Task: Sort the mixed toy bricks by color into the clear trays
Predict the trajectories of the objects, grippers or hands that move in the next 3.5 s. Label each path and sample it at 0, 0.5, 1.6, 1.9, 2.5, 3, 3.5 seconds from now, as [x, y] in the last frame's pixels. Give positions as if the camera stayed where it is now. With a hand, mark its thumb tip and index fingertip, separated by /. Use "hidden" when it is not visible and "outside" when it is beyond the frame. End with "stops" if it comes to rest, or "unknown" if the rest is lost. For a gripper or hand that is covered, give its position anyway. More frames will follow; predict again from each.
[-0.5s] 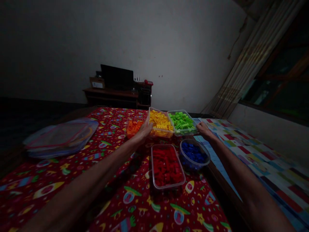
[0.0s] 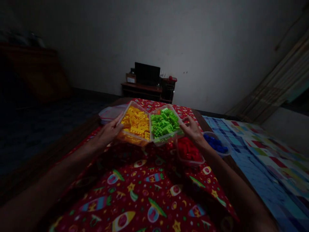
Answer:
clear tray for yellow bricks: [135, 124] hidden [135, 127] [134, 125] [130, 128] [133, 125] [133, 124]
clear tray for green bricks: [165, 124] [145, 130] [149, 123] [150, 120] [149, 117] [151, 109] [152, 104]
right hand: [180, 124]/[181, 122] [141, 139]/[143, 130] [151, 132]/[147, 123] [152, 131]/[149, 123] [150, 124]/[148, 117] [151, 119]/[148, 111] [154, 116]/[149, 109]

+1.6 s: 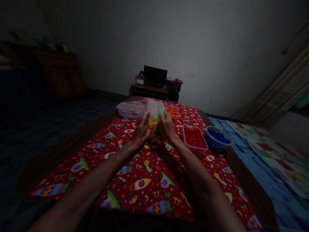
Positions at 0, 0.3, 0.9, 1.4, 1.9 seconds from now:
clear tray for green bricks: [160, 113] [162, 110] [161, 107] [163, 101] [165, 97]
left hand: [151, 127]/[149, 112] [149, 127]/[147, 112] [152, 127]/[152, 112] [153, 122]/[152, 107] [155, 125]/[161, 114]
right hand: [161, 121]/[159, 114] [163, 120]/[160, 113] [162, 114]/[160, 108] [163, 109]/[160, 103] [165, 107]/[161, 101]

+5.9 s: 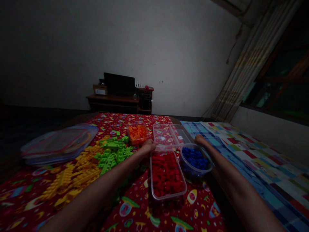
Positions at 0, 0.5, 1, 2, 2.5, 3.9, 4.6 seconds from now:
small clear tray for orange bricks: [138, 134] [138, 134] [129, 137] [100, 148] [99, 142] [141, 137] [140, 137]
pile of mixed toy bricks: [94, 164] [106, 174] [104, 172] [99, 188] [94, 189] [94, 183] [93, 183]
left hand: [155, 145]/[156, 147] [105, 145]/[111, 143] [101, 187]/[113, 171] [75, 184]/[88, 176] [86, 159]/[97, 151] [102, 173]/[112, 161] [103, 173]/[113, 161]
right hand: [190, 135]/[192, 134] [151, 131]/[153, 134] unknown

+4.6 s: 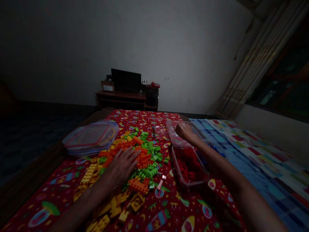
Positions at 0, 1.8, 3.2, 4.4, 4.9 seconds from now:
clear tray for red bricks: [189, 166] hidden [136, 127] [133, 119] [175, 143]
pile of mixed toy bricks: [123, 171] [124, 179] [128, 178] [128, 179] [131, 177]
left hand: [135, 162]/[141, 153] [140, 152]/[147, 144] [135, 149]/[140, 148] [143, 145]/[147, 146] [127, 148]/[131, 144]

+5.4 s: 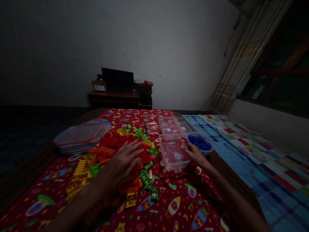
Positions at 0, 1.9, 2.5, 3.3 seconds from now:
round clear tub for blue bricks: [199, 144] [205, 141] [161, 130] [128, 126]
pile of mixed toy bricks: [115, 164] [113, 165] [116, 169] [116, 175]
left hand: [137, 159]/[144, 153] [143, 167]/[146, 167] [126, 162]/[128, 153] [117, 145]/[123, 138]
right hand: [185, 147]/[186, 151] [216, 141]/[214, 145] [176, 124]/[172, 124] [129, 126]/[122, 120]

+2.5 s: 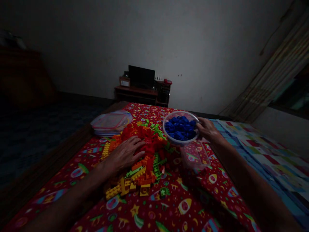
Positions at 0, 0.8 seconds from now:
round clear tub for blue bricks: [181, 128] [151, 120]
left hand: [144, 152]/[146, 145] [139, 136]/[144, 130]
right hand: [196, 125]/[191, 125] [151, 120]/[145, 114]

